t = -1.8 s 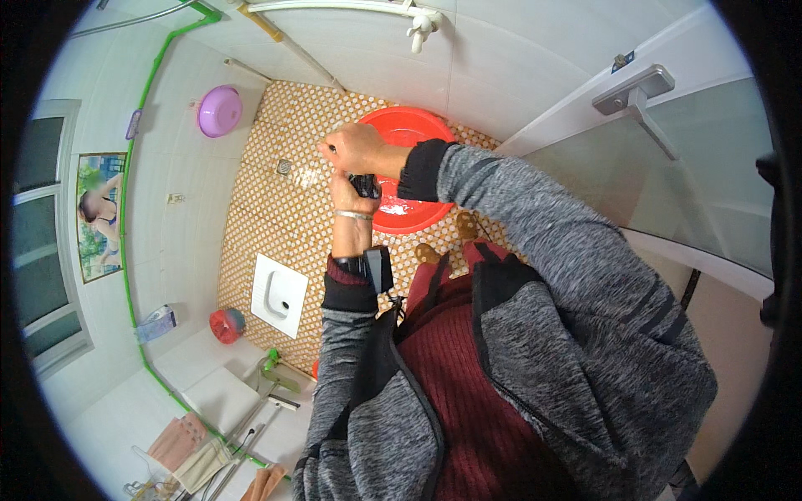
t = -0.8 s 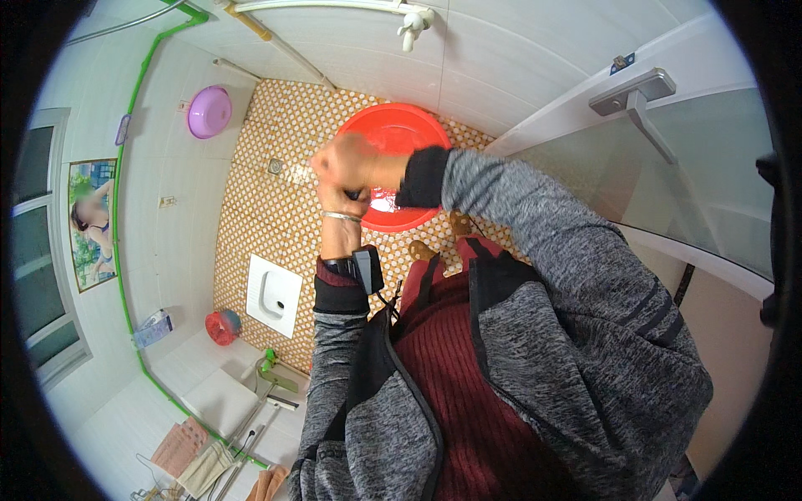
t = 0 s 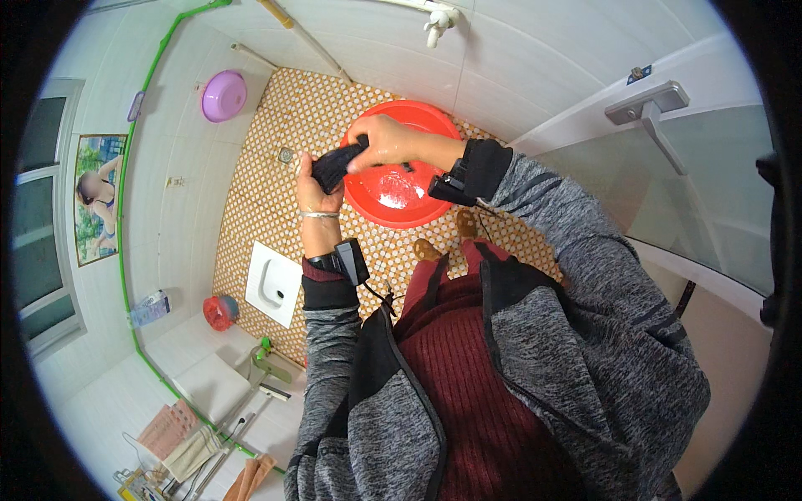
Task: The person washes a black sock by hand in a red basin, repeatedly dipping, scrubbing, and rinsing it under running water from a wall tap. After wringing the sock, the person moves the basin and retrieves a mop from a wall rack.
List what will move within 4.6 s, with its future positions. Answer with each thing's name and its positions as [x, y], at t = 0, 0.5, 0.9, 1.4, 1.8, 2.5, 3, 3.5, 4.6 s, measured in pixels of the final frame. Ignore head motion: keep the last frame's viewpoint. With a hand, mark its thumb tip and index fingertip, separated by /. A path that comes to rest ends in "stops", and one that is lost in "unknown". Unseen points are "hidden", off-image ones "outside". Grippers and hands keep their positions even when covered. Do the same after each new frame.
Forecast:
black cloth garment: [338, 163] [363, 177] [353, 173] [366, 155] [363, 161] [366, 175] [381, 192] [347, 178] [362, 181]
left hand: [301, 153]/[313, 158] [354, 155]/[361, 164] [334, 148]/[351, 155] [320, 184]/[326, 182] [316, 201]/[326, 174] [336, 162]/[367, 153] [345, 161]/[365, 157] [308, 160]/[328, 157] [340, 153]/[358, 154]
right hand: [352, 173]/[353, 156] [325, 144]/[341, 148] [341, 137]/[352, 141] [380, 112]/[388, 105] [377, 109]/[366, 101] [352, 164]/[342, 150] [330, 177]/[346, 178] [369, 186]/[370, 167] [338, 149]/[355, 149]

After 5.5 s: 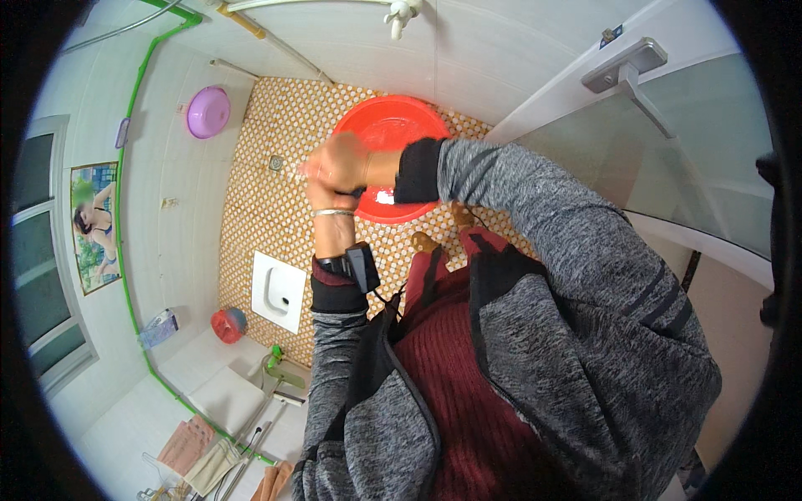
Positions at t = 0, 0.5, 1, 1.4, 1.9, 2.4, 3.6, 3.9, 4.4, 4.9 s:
black cloth garment: [357, 192] [327, 159] [356, 185] [339, 176] [336, 159] [365, 145] [415, 71] [408, 62] [389, 73] [379, 78]
left hand: [315, 155]/[332, 147] [306, 160]/[310, 155] [324, 157]/[338, 148] [311, 157]/[326, 152] [260, 187]/[274, 177] [340, 175]/[345, 161] [410, 45]/[409, 42] [401, 48]/[394, 46] [371, 51]/[385, 50] [369, 71]/[394, 65]
right hand: [304, 173]/[323, 172] [338, 169]/[340, 156] [308, 169]/[322, 166] [321, 141]/[336, 141] [400, 127]/[391, 114] [408, 88]/[402, 81] [409, 19]/[415, 10] [410, 50]/[403, 45] [392, 53]/[379, 65] [371, 78]/[368, 72]

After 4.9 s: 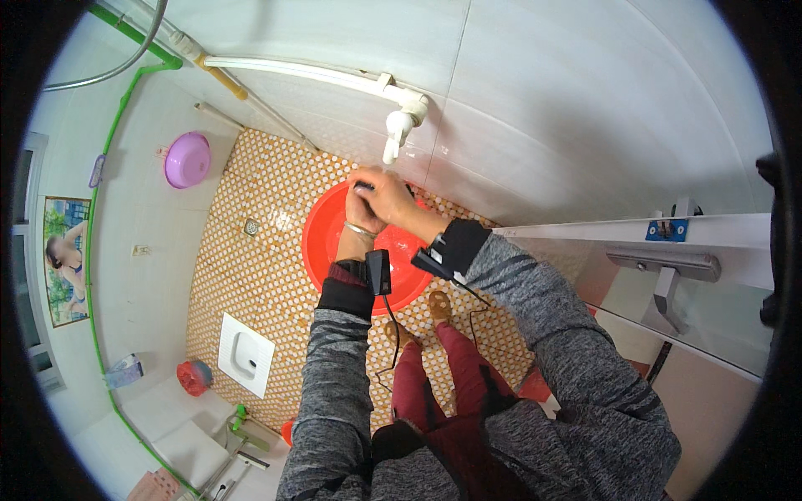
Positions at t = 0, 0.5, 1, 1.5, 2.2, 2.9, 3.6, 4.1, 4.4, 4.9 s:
black cloth garment: [365, 187] [378, 200] [385, 214] [378, 184] [380, 190] [371, 185] [373, 201] [374, 207] [372, 193] [373, 191]
left hand: [354, 174]/[384, 168] [355, 179]/[380, 177] [361, 177]/[379, 175] [359, 180]/[378, 173] [372, 179]/[392, 171] [349, 185]/[363, 183] [351, 179]/[378, 177] [362, 181]/[375, 182] [344, 175]/[368, 173] [357, 182]/[374, 177]
right hand: [355, 189]/[352, 180] [370, 161]/[381, 163] [353, 179]/[364, 182] [341, 209]/[348, 208] [342, 214]/[343, 209] [373, 190]/[371, 167] [364, 174]/[369, 175] [351, 179]/[362, 183] [370, 166]/[387, 169] [343, 201]/[354, 204]

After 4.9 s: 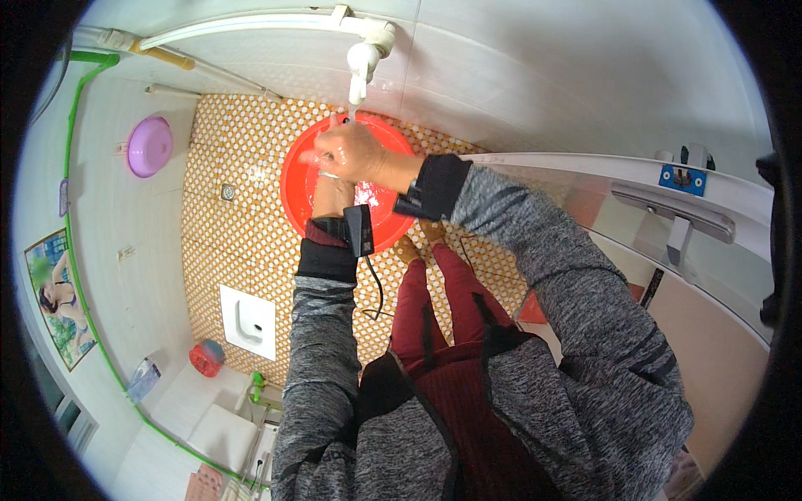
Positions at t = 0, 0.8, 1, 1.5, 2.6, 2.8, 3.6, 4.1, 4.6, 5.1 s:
black cloth garment: [345, 133] [346, 130] [328, 145] [343, 144] [322, 138] [316, 139] [326, 146] [321, 146] [334, 159] [342, 170]
left hand: [325, 128]/[344, 119] [322, 124]/[332, 129] [321, 125]/[343, 122] [311, 121]/[337, 119] [276, 152]/[280, 157] [281, 143]/[292, 138] [301, 153]/[290, 157] [302, 158]/[321, 160] [306, 139]/[322, 135] [303, 170]/[301, 159]
right hand: [314, 151]/[326, 152] [343, 124]/[344, 107] [320, 157]/[319, 149] [345, 112]/[361, 113] [354, 133]/[358, 121] [353, 146]/[355, 132] [329, 117]/[325, 113] [335, 128]/[327, 120] [337, 121]/[331, 126] [323, 149]/[324, 153]

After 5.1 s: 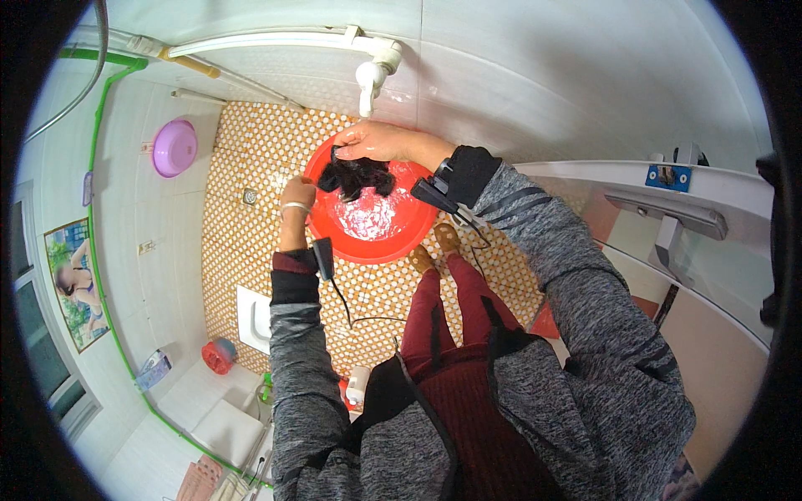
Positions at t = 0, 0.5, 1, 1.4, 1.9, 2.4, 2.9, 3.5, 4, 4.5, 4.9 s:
black cloth garment: [355, 177] [365, 159] [349, 146] [359, 154] [370, 169] [393, 157] [364, 147] [357, 150] [392, 150] [369, 168] [345, 147]
left hand: [320, 176]/[319, 166] [348, 146]/[351, 142] [292, 142]/[307, 138] [314, 142]/[334, 138] [340, 138]/[359, 137] [340, 136]/[357, 134] [329, 136]/[344, 137] [323, 138]/[345, 131] [342, 141]/[359, 140] [340, 145]/[356, 145] [309, 144]/[313, 143]
right hand: [338, 157]/[339, 161] [349, 141]/[353, 139] [368, 115]/[360, 109] [360, 123]/[360, 109] [323, 137]/[343, 142] [330, 133]/[339, 135] [359, 136]/[360, 132] [351, 124]/[354, 115] [325, 149]/[337, 153] [345, 127]/[355, 123] [372, 125]/[377, 121]

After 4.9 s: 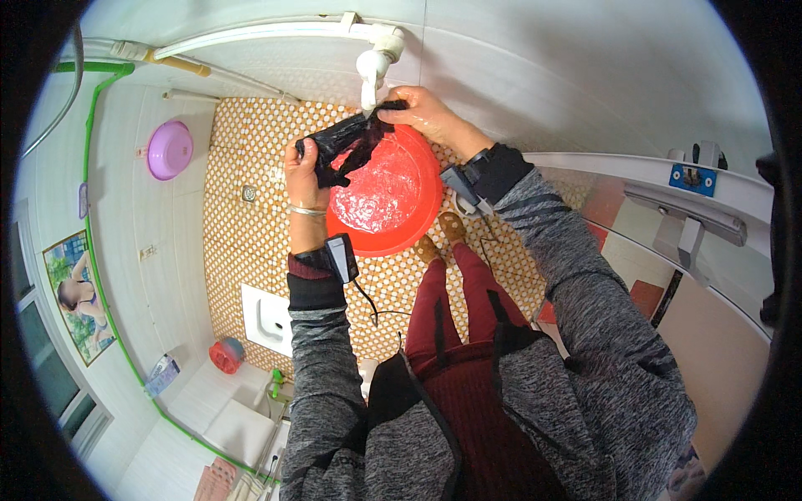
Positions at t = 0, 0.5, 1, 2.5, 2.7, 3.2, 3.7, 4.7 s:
black cloth garment: [347, 142] [327, 163] [376, 162] [370, 141] [367, 142] [369, 161] [355, 170] [347, 149]
left hand: [309, 140]/[313, 140] [325, 147]/[342, 138] [349, 129]/[371, 133] [342, 151]/[347, 153] [332, 130]/[351, 126] [332, 132]/[358, 139] [305, 186]/[305, 194] [285, 149]/[299, 143]
right hand: [375, 118]/[380, 113] [319, 163]/[325, 159] [353, 109]/[365, 116] [375, 107]/[374, 103] [356, 118]/[355, 110] [348, 119]/[362, 124] [390, 172]/[402, 148] [390, 108]/[385, 110]

